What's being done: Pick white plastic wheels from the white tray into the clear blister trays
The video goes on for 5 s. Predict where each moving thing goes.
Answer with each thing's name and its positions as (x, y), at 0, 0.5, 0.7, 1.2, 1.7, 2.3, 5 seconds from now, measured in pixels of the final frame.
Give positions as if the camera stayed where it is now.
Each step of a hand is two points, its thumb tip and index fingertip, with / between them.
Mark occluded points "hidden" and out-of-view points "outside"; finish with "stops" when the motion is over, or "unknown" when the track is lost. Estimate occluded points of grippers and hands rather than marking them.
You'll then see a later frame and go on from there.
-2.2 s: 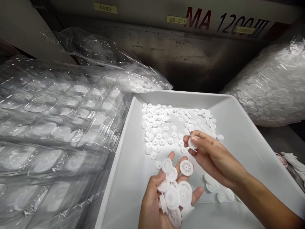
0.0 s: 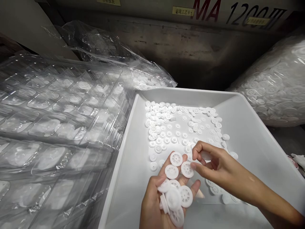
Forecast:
left hand: (165, 170)/(166, 160) (165, 171)/(167, 155) (169, 175)/(163, 157) (164, 171)/(164, 158) (162, 170)/(165, 155) (163, 170)/(168, 157) (157, 172)/(166, 153)
right hand: (192, 165)/(196, 165) (189, 210)/(182, 199) (196, 197)/(187, 198) (197, 195)/(194, 201) (196, 200)/(190, 172) (200, 208)/(193, 173) (210, 223)/(188, 194)

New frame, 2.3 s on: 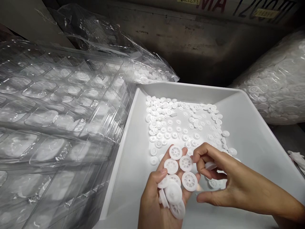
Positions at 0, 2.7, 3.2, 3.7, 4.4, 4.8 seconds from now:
handful of white plastic wheels: (176, 182) (171, 183) (171, 181) (172, 179) (171, 177) (172, 176)
left hand: (164, 163)/(168, 152) (158, 166)/(166, 147) unknown
right hand: (200, 200)/(194, 167) (212, 213)/(190, 186) (193, 171)/(186, 166) (187, 188)/(184, 179) (202, 197)/(203, 202) (201, 214)/(201, 200)

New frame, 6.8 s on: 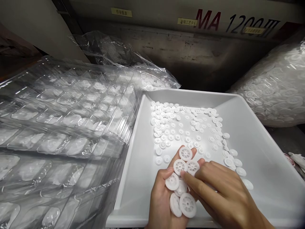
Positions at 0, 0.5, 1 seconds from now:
right hand: (193, 189)/(182, 178) (198, 189)/(192, 184) (197, 195)/(197, 176)

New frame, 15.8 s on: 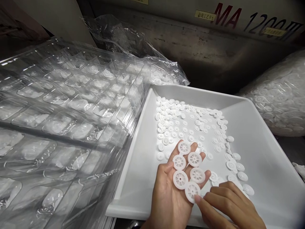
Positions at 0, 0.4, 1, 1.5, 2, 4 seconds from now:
handful of white plastic wheels: (188, 170) (190, 172) (190, 173) (199, 179) (211, 187) hidden
left hand: (171, 157)/(180, 143) (169, 157)/(182, 145) (172, 159)/(182, 144) (210, 184)/(218, 157) (199, 173)/(184, 148) unknown

